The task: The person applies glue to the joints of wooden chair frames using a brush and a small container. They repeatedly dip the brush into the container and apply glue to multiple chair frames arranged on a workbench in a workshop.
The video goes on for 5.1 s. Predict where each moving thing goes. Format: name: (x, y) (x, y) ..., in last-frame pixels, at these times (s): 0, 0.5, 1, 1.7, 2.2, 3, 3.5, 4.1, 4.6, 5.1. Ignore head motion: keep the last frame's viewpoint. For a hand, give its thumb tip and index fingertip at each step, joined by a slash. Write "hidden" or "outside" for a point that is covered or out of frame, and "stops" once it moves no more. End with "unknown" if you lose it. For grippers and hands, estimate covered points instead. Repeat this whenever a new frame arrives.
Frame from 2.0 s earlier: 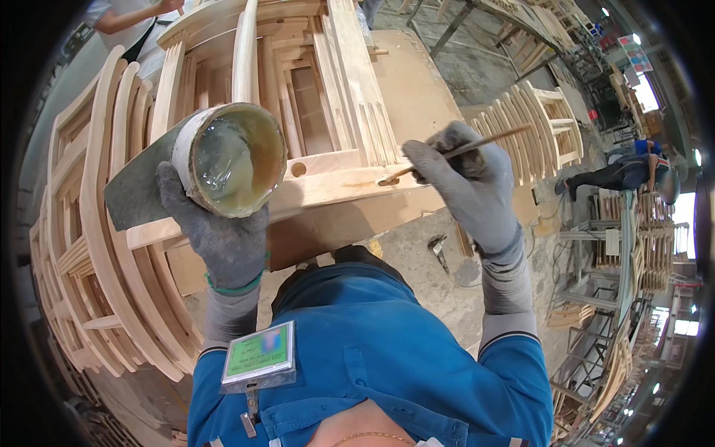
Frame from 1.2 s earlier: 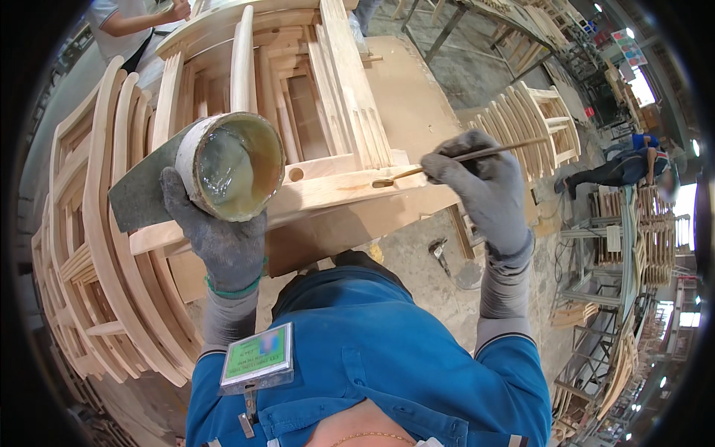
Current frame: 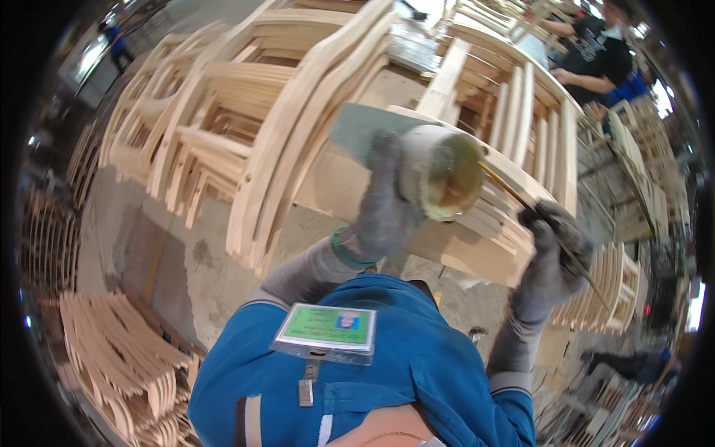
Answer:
white glue cup with flat gray-green sheet: (438, 172) (462, 196) (344, 275) (197, 265) (156, 169) (153, 148) (142, 140) (127, 143) (128, 138) (137, 146)
thin wooden glue brush: (547, 229) (548, 291) (347, 409) (220, 355) (258, 192) (250, 187) (256, 184) (119, 154) (115, 162) (143, 129)
left hand: (386, 136)/(443, 133) (402, 164)/(450, 161) (279, 259)/(340, 221) (173, 240)/(206, 233) (140, 155)/(160, 151) (141, 152)/(152, 132) (128, 138)/(140, 125) (115, 153)/(123, 134) (113, 145)/(133, 128) (122, 150)/(137, 142)
right hand: (536, 224)/(555, 219) (525, 281)/(544, 270) (338, 406)/(344, 412) (221, 370)/(227, 366) (253, 179)/(263, 185) (247, 172)/(250, 183) (256, 166)/(259, 180) (119, 158)/(119, 148) (113, 173)/(114, 162) (140, 128)/(147, 125)

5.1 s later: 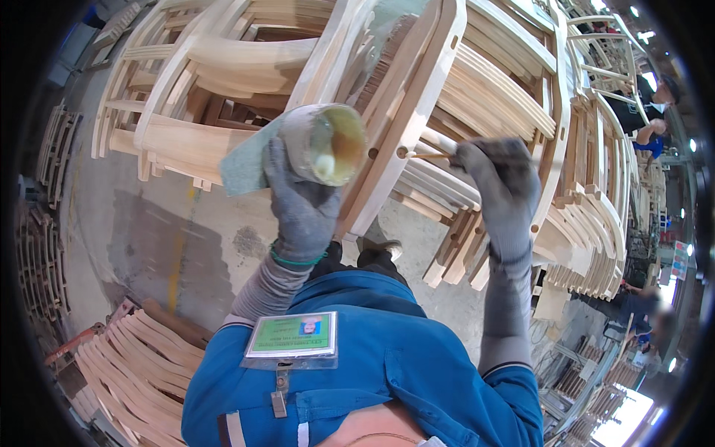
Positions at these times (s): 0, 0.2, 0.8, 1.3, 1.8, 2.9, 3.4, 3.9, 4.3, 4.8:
white glue cup with flat gray-green sheet: (322, 144) (301, 152) (287, 155) (322, 142) (405, 136) (348, 112) (316, 127) (331, 122) (315, 129) (325, 129)
thin wooden glue brush: (478, 158) (453, 126) (431, 134) (486, 151) (509, 214) (530, 73) (489, 21) (498, 24) (492, 25) (499, 28)
left hand: (272, 149)/(298, 129) (251, 157)/(276, 133) (283, 170)/(253, 149) (266, 139)/(294, 118) (334, 125)/(387, 100) (374, 138)/(303, 98) (345, 156)/(274, 118) (356, 152)/(295, 105) (349, 150)/(270, 115) (280, 143)/(286, 111)
right hand: (471, 152)/(473, 147) (428, 134)/(434, 132) (409, 144)/(417, 138) (475, 153)/(478, 138) (477, 202)/(491, 191) (539, 61)/(529, 59) (480, 17)/(476, 21) (481, 25)/(480, 24) (479, 26)/(476, 26) (485, 34)/(481, 29)

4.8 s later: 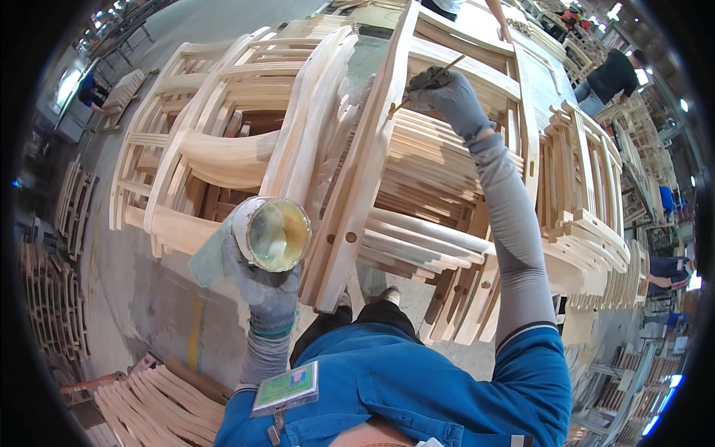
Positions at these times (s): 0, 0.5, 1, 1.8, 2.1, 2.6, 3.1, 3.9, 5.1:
white glue cup with flat gray-green sheet: (271, 234) (311, 236) (311, 227) (312, 213) (292, 209) (289, 209) (273, 214) (348, 243) (571, 392)
thin wooden glue brush: (428, 83) (430, 272) (395, 342) (571, 173) (563, 153) (550, 148) (553, 144) (517, 314) (567, 441)
left hand: (235, 251)/(241, 221) (275, 273)/(277, 218) (237, 248)/(280, 209) (308, 240)/(269, 206) (260, 220)/(262, 197) (252, 223)/(260, 201) (237, 230)/(244, 209) (331, 263)/(319, 225) (570, 388)/(576, 377)
right hand: (414, 95)/(411, 90) (394, 264)/(413, 248) (388, 356)/(400, 350) (579, 163)/(577, 165) (554, 146)/(557, 147) (540, 147)/(545, 145) (539, 144)/(548, 148) (510, 308)/(517, 307) (565, 440)/(568, 438)

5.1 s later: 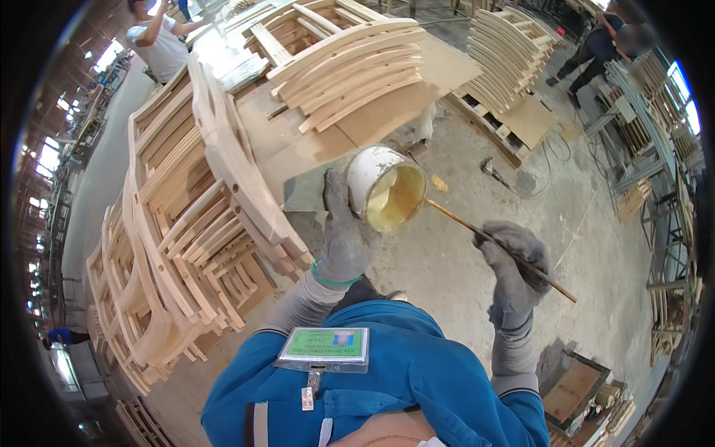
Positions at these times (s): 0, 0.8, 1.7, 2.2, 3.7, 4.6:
white glue cup with flat gray-green sheet: (384, 188) (356, 16) (313, 22) (285, 38) (280, 37) (299, 15)
thin wooden glue brush: (497, 245) (413, 42) outside outside outside outside
left hand: (335, 192)/(364, 169) (344, 22)/(346, 14) (293, 23)/(295, 21) (263, 39)/(265, 34) (258, 36)/(263, 31) (273, 26)/(281, 17)
right hand: (482, 248)/(493, 240) (405, 50)/(411, 38) outside (361, 4)/(369, 5) outside (336, 2)/outside

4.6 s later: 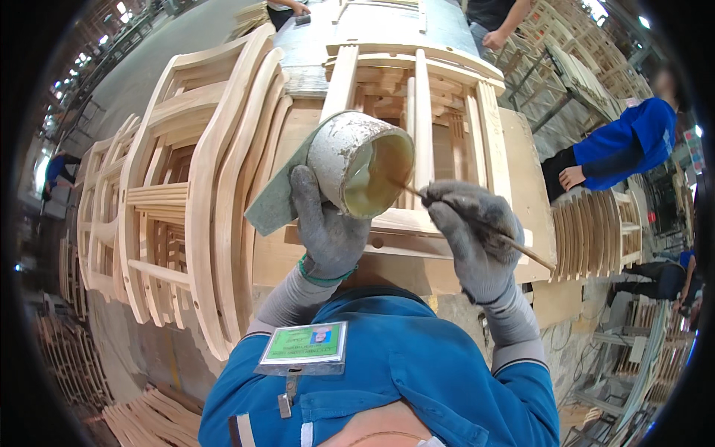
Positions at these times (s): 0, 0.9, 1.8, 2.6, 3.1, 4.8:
white glue cup with flat gray-green sheet: (360, 164) (297, 132) (256, 128) (256, 126) (298, 132) (243, 154)
thin wooden glue brush: (471, 221) (504, 69) (462, 17) (480, 32) (386, 132) (310, 244)
left hand: (292, 175)/(330, 139) (309, 158)/(250, 128) (222, 140)/(232, 120) (216, 142)/(237, 119) (233, 155)/(263, 121) (186, 186)/(216, 142)
right hand: (433, 214)/(448, 202) (496, 59)/(486, 56) (448, 21)/(455, 23) (471, 29)/(473, 28) (363, 150)/(361, 125) (301, 256)/(306, 240)

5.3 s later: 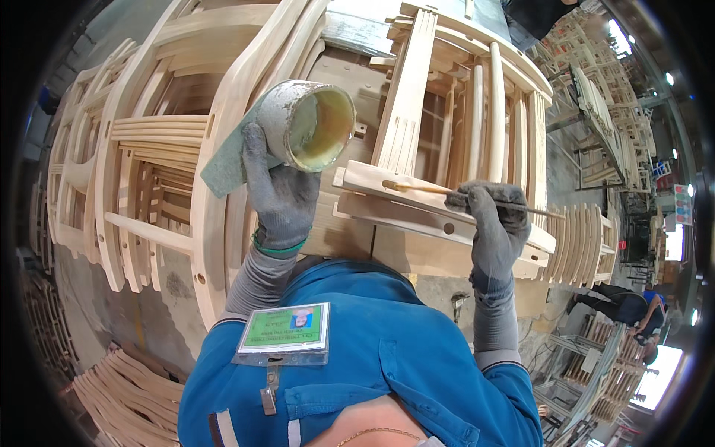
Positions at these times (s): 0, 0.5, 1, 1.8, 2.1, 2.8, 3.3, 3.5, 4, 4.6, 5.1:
white glue cup with flat gray-green sheet: (305, 126) (295, 129) (279, 142) (341, 145) (359, 135) (351, 108) (352, 125) (351, 122) (362, 118) (334, 79) (299, 79)
thin wooden glue brush: (473, 198) (457, 178) (441, 161) (470, 192) (502, 210) (516, 264) (524, 235) (528, 233) (525, 247) (453, 179) (503, 11)
left hand: (249, 137)/(272, 108) (233, 142)/(258, 112) (222, 159)/(248, 130) (318, 176)/(284, 131) (304, 144)/(307, 103) (248, 131)/(300, 67) (235, 138)/(300, 59) (231, 137)/(287, 62) (237, 140)/(305, 63) (249, 126)/(287, 64) (251, 96)/(272, 72)
right hand: (476, 195)/(477, 186) (436, 178)/(440, 176) (404, 168)/(422, 170) (462, 208)/(475, 181) (462, 209)/(491, 191) (456, 251)/(488, 246) (480, 239)/(516, 226) (492, 233)/(520, 221) (496, 248)/(537, 241) (480, 189)/(480, 177) (512, 7)/(501, 6)

